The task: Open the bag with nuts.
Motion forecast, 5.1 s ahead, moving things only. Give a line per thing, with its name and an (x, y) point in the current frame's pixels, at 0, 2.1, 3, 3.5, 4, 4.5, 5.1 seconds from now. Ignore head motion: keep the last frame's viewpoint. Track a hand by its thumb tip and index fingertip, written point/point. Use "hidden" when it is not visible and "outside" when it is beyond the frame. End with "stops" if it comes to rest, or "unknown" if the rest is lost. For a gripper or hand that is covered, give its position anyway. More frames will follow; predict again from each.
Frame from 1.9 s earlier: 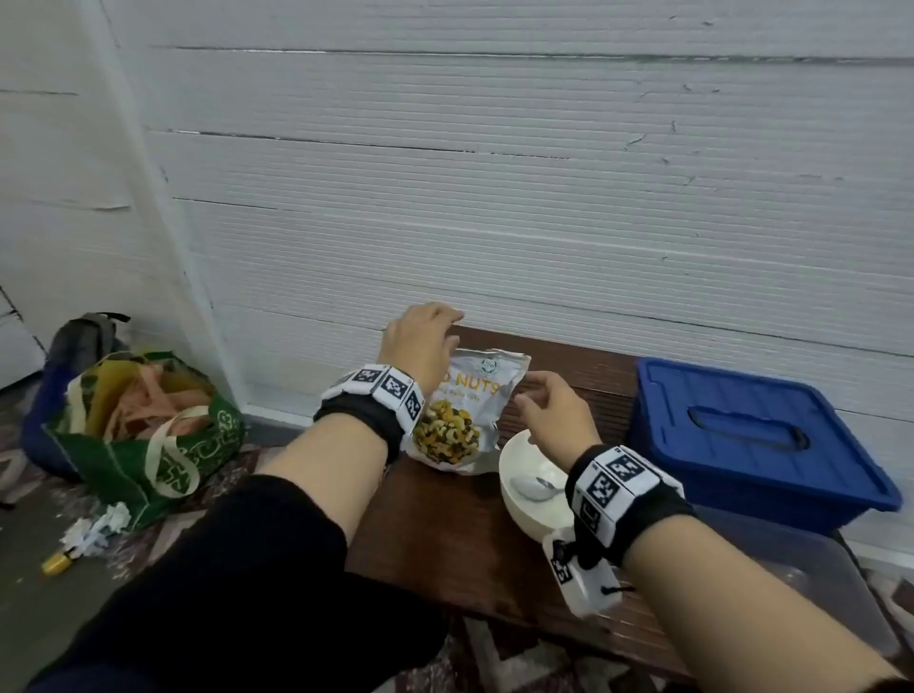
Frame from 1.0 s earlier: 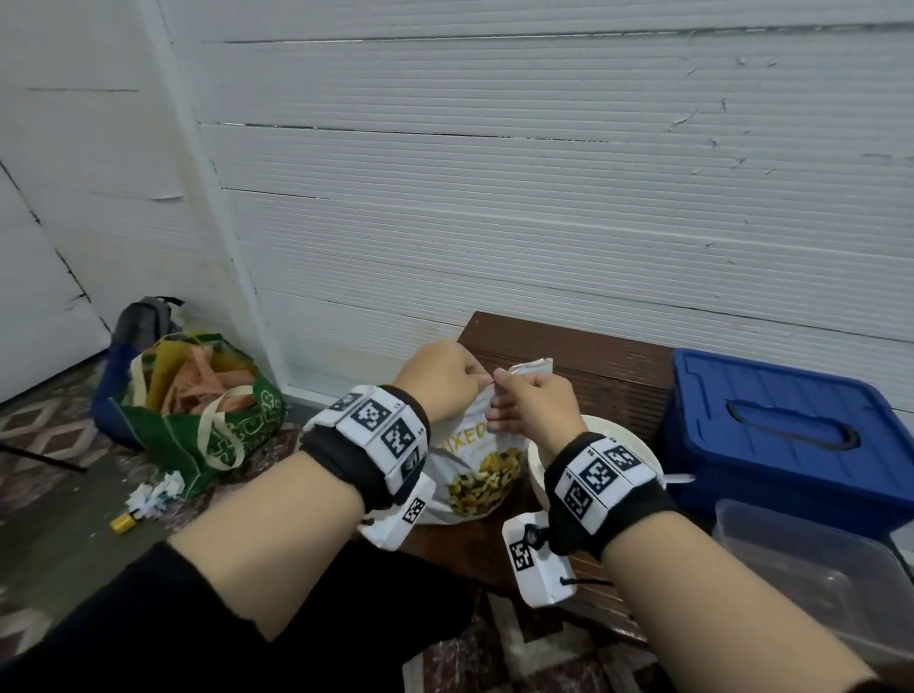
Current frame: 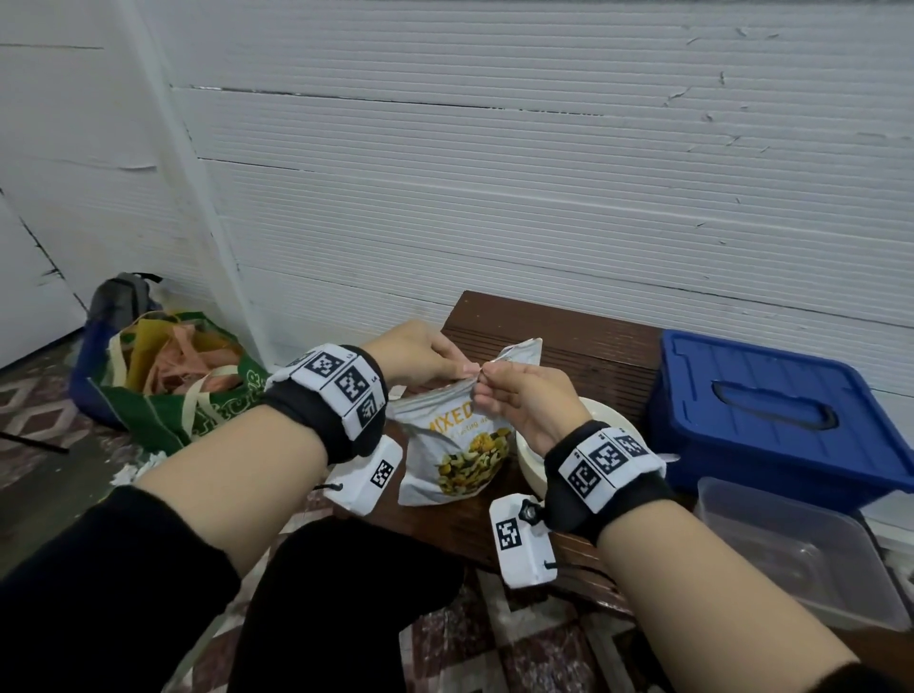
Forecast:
silver mixed nuts pouch: (457, 440) (444, 415) (459, 419) (461, 419) (461, 425) stops
left hand: (478, 374)/(472, 381) (381, 375)/(382, 364) (407, 368)/(404, 354) (440, 349)/(434, 342) (427, 353)/(422, 353) (411, 392)/(417, 386) (410, 403)/(430, 387)
right hand: (482, 373)/(480, 381) (483, 331)/(507, 361) (510, 391)/(512, 385) (508, 359)/(523, 345) (514, 371)/(524, 367) (535, 408)/(525, 388) (522, 424)/(517, 395)

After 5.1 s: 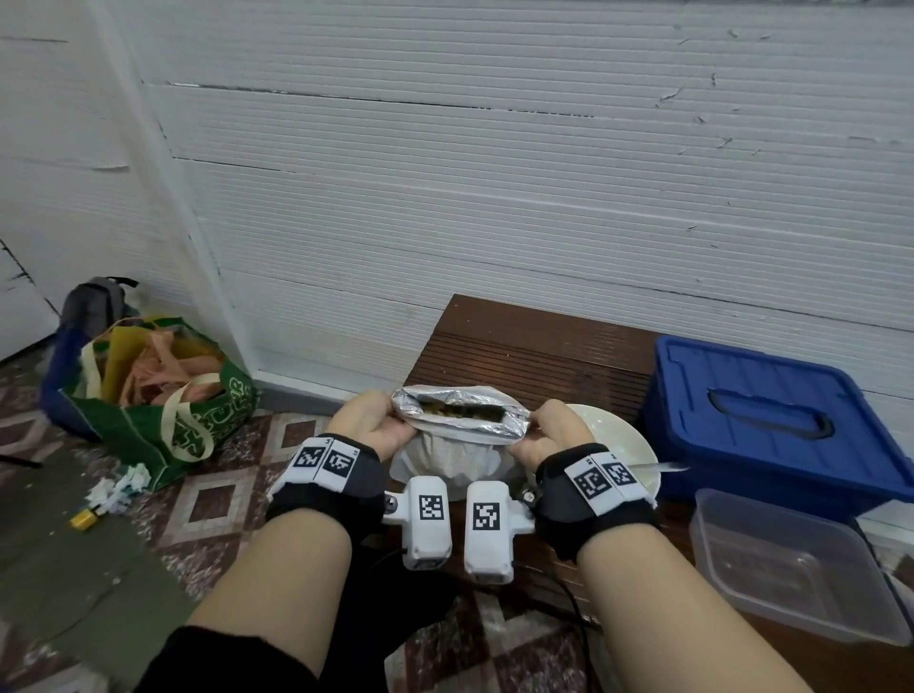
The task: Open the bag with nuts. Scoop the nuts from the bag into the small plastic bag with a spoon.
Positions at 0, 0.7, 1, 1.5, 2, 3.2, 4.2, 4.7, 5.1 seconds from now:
metal spoon: (654, 466) (654, 466) (654, 466) (654, 466) (654, 466) (654, 466) (654, 466) (602, 509) (601, 473)
left hand: (401, 419)/(421, 401) (405, 435)/(433, 428) (406, 410)/(429, 413) (420, 431)/(440, 372) (442, 452)/(451, 391) (426, 372)/(442, 353) (449, 376)/(443, 347) (451, 377)/(436, 345) (443, 377)/(441, 361)
right hand: (517, 439)/(512, 408) (521, 443)/(519, 425) (527, 421)/(527, 401) (505, 427)/(491, 379) (479, 442)/(481, 393) (499, 400)/(490, 392) (540, 527)/(542, 521) (636, 488)/(620, 475) (624, 445)/(615, 452)

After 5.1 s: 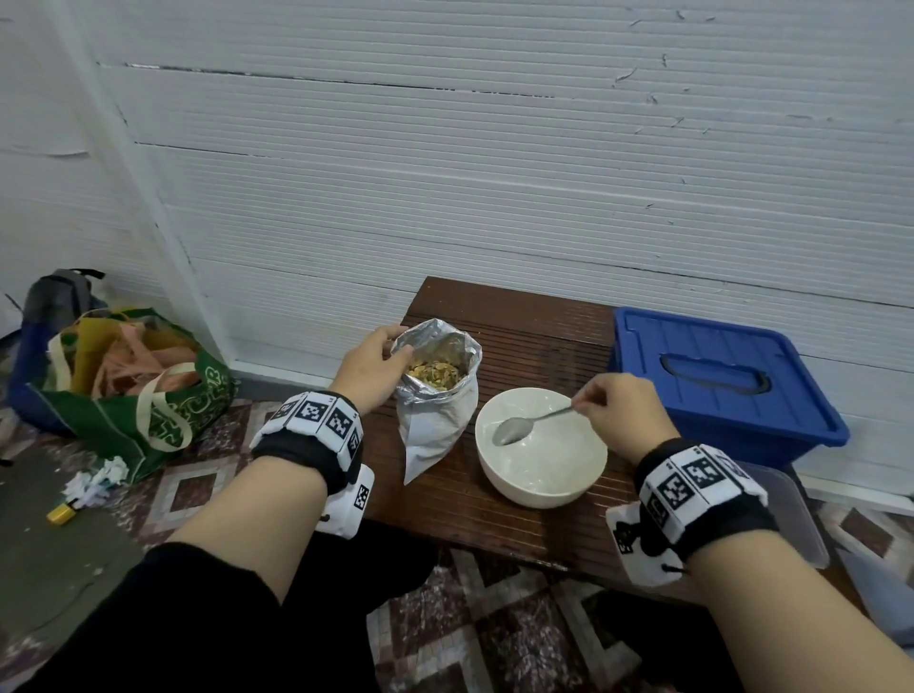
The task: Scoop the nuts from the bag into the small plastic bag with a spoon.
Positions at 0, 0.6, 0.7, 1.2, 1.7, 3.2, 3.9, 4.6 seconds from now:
silver mixed nuts pouch: (436, 397) (444, 392) (444, 392) (441, 390) (440, 395) (453, 409) (443, 405) (443, 405)
metal spoon: (544, 417) (485, 336) (482, 351) (478, 357) (490, 352) (490, 352) hidden hidden
small clear plastic bag: hidden hidden hidden hidden hidden (554, 376) (500, 323) (485, 361)
left hand: (410, 347)/(408, 333) (412, 349)/(430, 334) (416, 346)/(432, 331) (416, 342)/(426, 330) (427, 343)/(416, 331) (477, 351)/(460, 320) (470, 305)/(480, 315) (511, 406)/(503, 329)
right hand: (579, 404)/(571, 410) (520, 341)/(509, 337) (508, 347)/(495, 346) (498, 346)/(491, 334) (543, 419)/(543, 403) (571, 376)/(566, 377) (519, 337)/(528, 336) (492, 354)/(497, 363)

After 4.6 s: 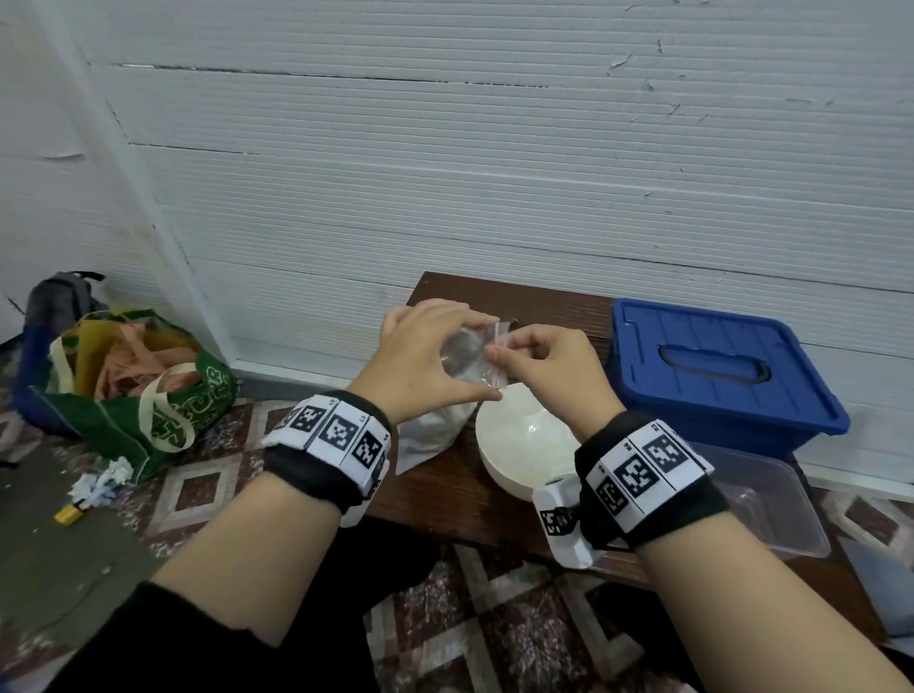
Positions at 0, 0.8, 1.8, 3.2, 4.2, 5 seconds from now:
metal spoon: hidden (481, 345) (496, 342) (490, 312) (480, 321) (496, 346)
small clear plastic bag: (478, 354) (408, 335) (412, 336) (429, 337) (408, 326) (408, 330)
left hand: (505, 399)/(497, 323) (436, 364)/(418, 323) (446, 362)/(426, 321) (467, 363)/(449, 329) (441, 337)/(420, 318) (442, 343)/(422, 323)
right hand: (485, 347)/(491, 356) (495, 327)/(502, 317) (540, 302)/(518, 317) (528, 269)/(505, 285) (505, 287)/(490, 302) (529, 313)/(507, 329)

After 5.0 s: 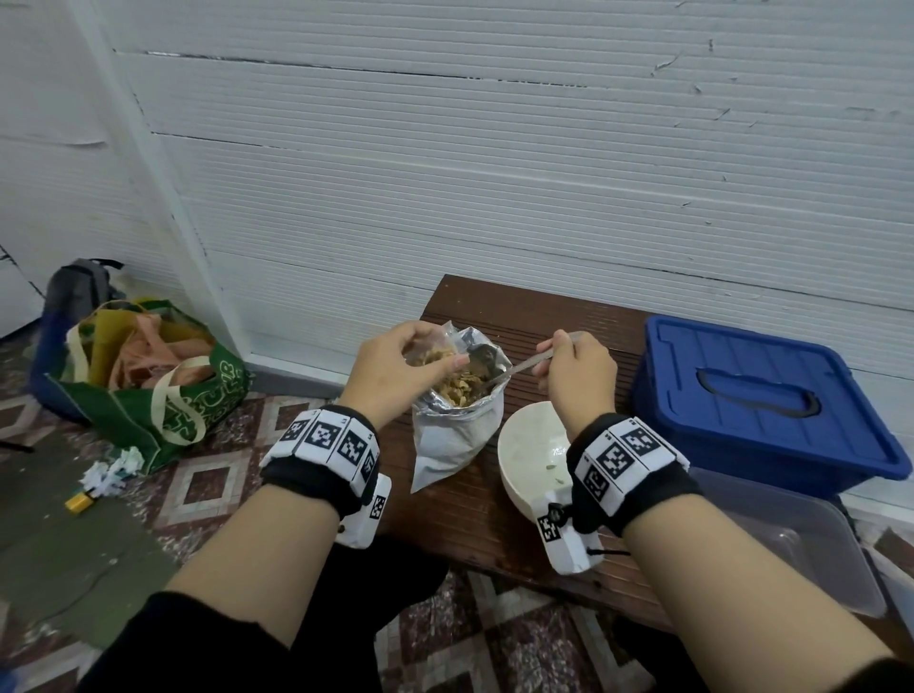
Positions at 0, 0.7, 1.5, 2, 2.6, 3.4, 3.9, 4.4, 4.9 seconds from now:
metal spoon: (524, 364) (534, 336) (512, 325) (519, 284) (491, 361) (525, 357) (529, 329) (516, 318) (506, 297)
small clear plastic bag: (434, 347) (439, 356) (455, 354) (431, 334) (434, 341) (431, 340) (441, 351) (447, 351) (446, 340)
left hand: (469, 363)/(448, 340) (477, 381)/(455, 350) (487, 370)/(470, 346) (473, 337)/(448, 336) (468, 355)/(448, 344) (468, 351)/(447, 343) (474, 369)/(452, 349) (482, 370)/(460, 350) (491, 352)/(459, 340)
right hand: (563, 333)/(539, 350) (603, 293)/(572, 307) (559, 284)/(535, 303) (577, 247)/(552, 262) (502, 341)/(493, 347) (586, 315)/(560, 332) (610, 282)/(577, 295) (572, 278)/(542, 296) (553, 252)/(528, 276)

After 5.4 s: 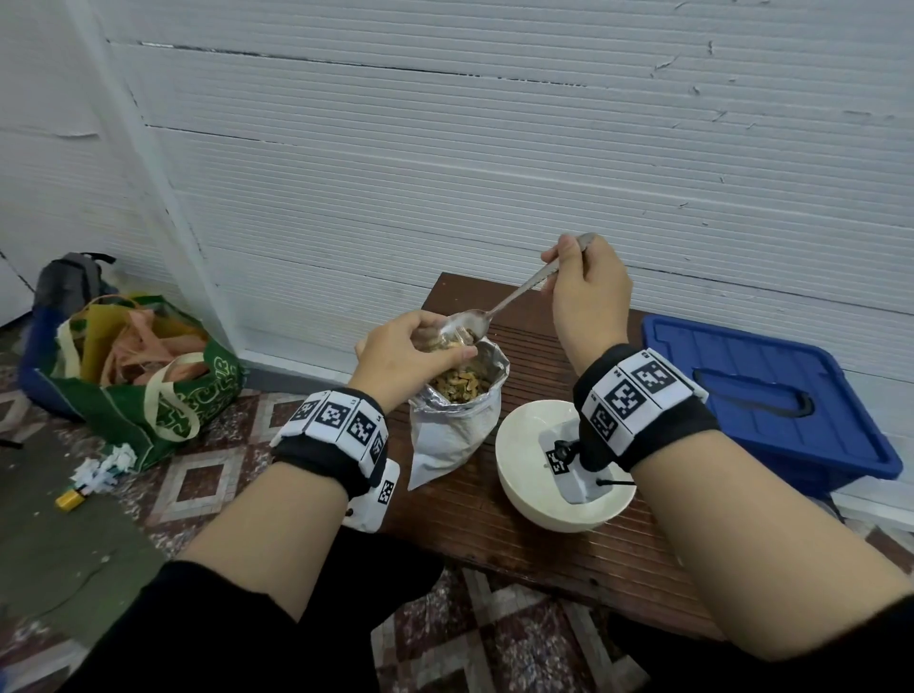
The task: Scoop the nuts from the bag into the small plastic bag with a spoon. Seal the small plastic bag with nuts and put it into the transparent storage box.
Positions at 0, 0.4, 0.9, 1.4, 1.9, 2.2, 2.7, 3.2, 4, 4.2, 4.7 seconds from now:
metal spoon: (514, 294) (525, 282) (506, 359) (528, 354) (546, 385) stops
small clear plastic bag: (446, 339) (437, 333) (442, 316) (495, 317) (543, 339) (569, 356) (597, 400) (740, 467) (678, 528) (676, 527) (673, 545)
left hand: (486, 354)/(453, 337) (475, 350)/(447, 330) (467, 330)/(450, 310) (518, 332)/(510, 305) (574, 367)/(557, 311) (579, 387)/(573, 334) (612, 414)/(599, 378) (551, 446)/(551, 412) (525, 484)/(529, 420) (531, 484)/(527, 417) (538, 479)/(525, 420)
right hand: (570, 237)/(544, 260) (597, 229)/(568, 248) (526, 322)/(515, 342) (551, 294)/(548, 315) (570, 321)/(565, 334) (592, 320)/(580, 332) (605, 371)/(615, 379) (743, 431)/(749, 455) (678, 507)/(678, 524) (667, 501)/(675, 521) (635, 461)/(640, 452)

